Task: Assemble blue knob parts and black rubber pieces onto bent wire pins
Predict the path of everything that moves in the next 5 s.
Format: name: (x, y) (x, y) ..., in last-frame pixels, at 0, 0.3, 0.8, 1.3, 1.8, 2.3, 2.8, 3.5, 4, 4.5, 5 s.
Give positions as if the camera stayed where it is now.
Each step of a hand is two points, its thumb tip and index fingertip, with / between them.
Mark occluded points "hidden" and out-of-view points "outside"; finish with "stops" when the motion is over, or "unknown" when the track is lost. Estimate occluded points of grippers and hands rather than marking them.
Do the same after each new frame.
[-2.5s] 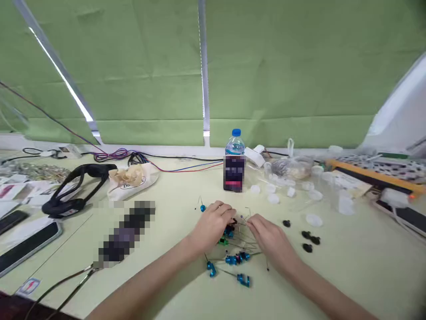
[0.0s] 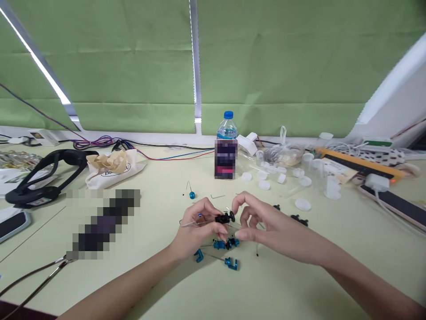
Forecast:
black knob on bent wire pin: (222, 219) (224, 223) (224, 222) (223, 222) (223, 220) (222, 220) (222, 218) (223, 214) (223, 213) (218, 210) (211, 204)
left hand: (229, 228)/(216, 221) (231, 230)/(218, 223) (229, 229)/(218, 222) (228, 228)/(217, 221) (228, 227)/(217, 220) (228, 226)/(217, 220) (227, 224)/(215, 219) (223, 211)/(215, 215) (221, 207)/(214, 217) (219, 206)/(221, 207) (215, 205)/(222, 204)
right hand: (235, 228)/(236, 221) (235, 227)/(237, 227) (235, 217)/(237, 209) (236, 216)/(241, 232) (235, 220)/(238, 210) (236, 218)/(237, 226) (234, 224)/(233, 204) (236, 218)/(234, 221) (233, 214)/(233, 224) (279, 197)/(276, 200) (269, 208)/(264, 205)

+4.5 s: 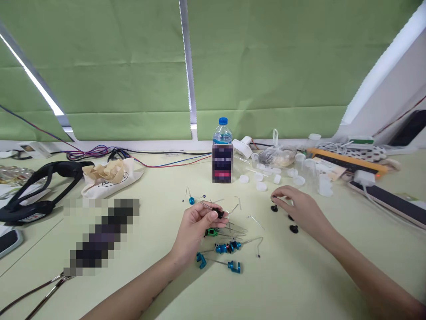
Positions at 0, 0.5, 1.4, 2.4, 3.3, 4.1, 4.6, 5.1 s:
black knob on bent wire pin: (218, 213) (211, 208) (197, 214) stops
left hand: (219, 209)/(220, 211) (215, 209)/(221, 208) (214, 223)/(226, 225) (245, 241)/(241, 234) (240, 234)/(233, 234) (243, 251)/(236, 245) (238, 234)/(230, 236) (239, 236)/(232, 238)
right hand: (275, 197)/(273, 200) (267, 208)/(262, 206) (246, 226)/(245, 234) (247, 221)/(250, 250) (246, 239)/(243, 229) (248, 232)/(253, 251) (247, 239)/(247, 237) (251, 229)/(251, 244)

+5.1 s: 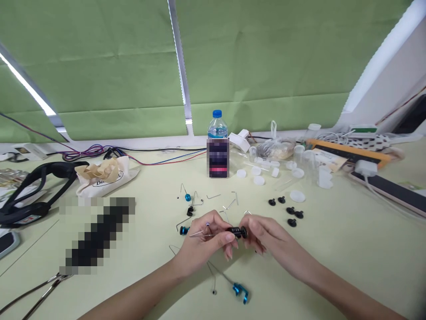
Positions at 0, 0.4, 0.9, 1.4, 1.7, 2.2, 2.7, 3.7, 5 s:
black knob on bent wire pin: (235, 232) (233, 228) (233, 229) (231, 225) (231, 227) (234, 233) (233, 228) (230, 227) (155, 221)
left hand: (232, 232)/(226, 234) (231, 227)/(224, 231) (232, 227)/(224, 230) (230, 225)/(223, 230) (231, 227)/(224, 232) (233, 229)/(225, 233) (231, 223)/(225, 232) (228, 216)/(223, 232) (161, 211)/(153, 225)
right hand: (245, 224)/(246, 239) (241, 230)/(242, 230) (243, 227)/(242, 234) (239, 238)/(239, 215) (240, 236)/(238, 220) (243, 223)/(239, 236) (240, 235)/(236, 221) (247, 236)/(238, 239) (272, 206)/(271, 214)

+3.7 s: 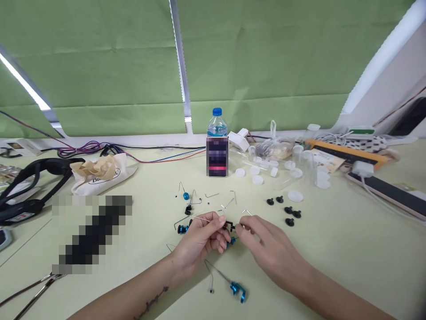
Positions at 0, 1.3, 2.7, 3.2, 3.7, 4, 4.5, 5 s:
black knob on bent wire pin: (188, 210) (188, 210) (188, 210) (188, 210) (197, 214) (202, 216) (213, 222) (231, 252)
black knob on bent wire pin: (228, 226) (152, 221) (165, 219) stops
black thumb screw: (236, 228) hidden (278, 212) stops
left hand: (226, 216)/(222, 232) (158, 209)/(151, 224) unknown
right hand: (245, 235)/(236, 239) (270, 206)/(269, 214) unknown

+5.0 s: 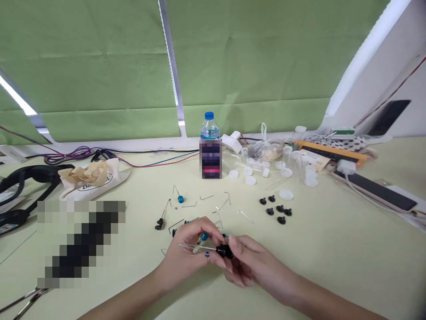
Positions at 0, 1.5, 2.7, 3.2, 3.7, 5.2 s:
black knob on bent wire pin: (224, 252) (175, 216) hidden hidden hidden (171, 221)
blue knob on bent wire pin: (190, 226) (190, 226) hidden (195, 219) (208, 227) (216, 253)
black thumb screw: hidden hidden hidden hidden (214, 229) (226, 251)
left hand: (226, 262)/(221, 245) (177, 212)/(174, 220) (187, 218)/(188, 225) (195, 219)/(194, 223) (213, 230)/(211, 226) (219, 270)/(208, 254)
right hand: (227, 235)/(228, 269) (233, 221)/(231, 238) (233, 222)/(231, 239) (231, 222)/(230, 240) (228, 229)/(228, 245) (224, 239)/(225, 265)

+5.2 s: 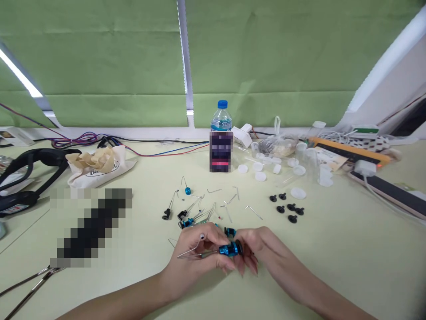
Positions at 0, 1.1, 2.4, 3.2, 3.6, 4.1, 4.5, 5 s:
blue knob on bent wire pin: (228, 250) (225, 246) (223, 240) (209, 214) (206, 212) (206, 210) (203, 209) (195, 204)
black thumb screw: (240, 248) (240, 246) (237, 240) (202, 258) (201, 256) (263, 192) hidden hidden
left hand: (233, 268)/(222, 251) (233, 265)/(221, 249) (230, 257)/(219, 242) (211, 216)/(202, 217) (208, 214)/(201, 214) (208, 207)/(210, 208) (207, 207)/(210, 207) (199, 203)/(201, 204)
right hand: (240, 237)/(239, 262) (239, 249)/(242, 236) (239, 247)/(239, 225) (213, 281)/(207, 262) (212, 267)/(200, 259) (273, 195)/(260, 193) (287, 199)/(275, 203) (291, 200)/(279, 200)

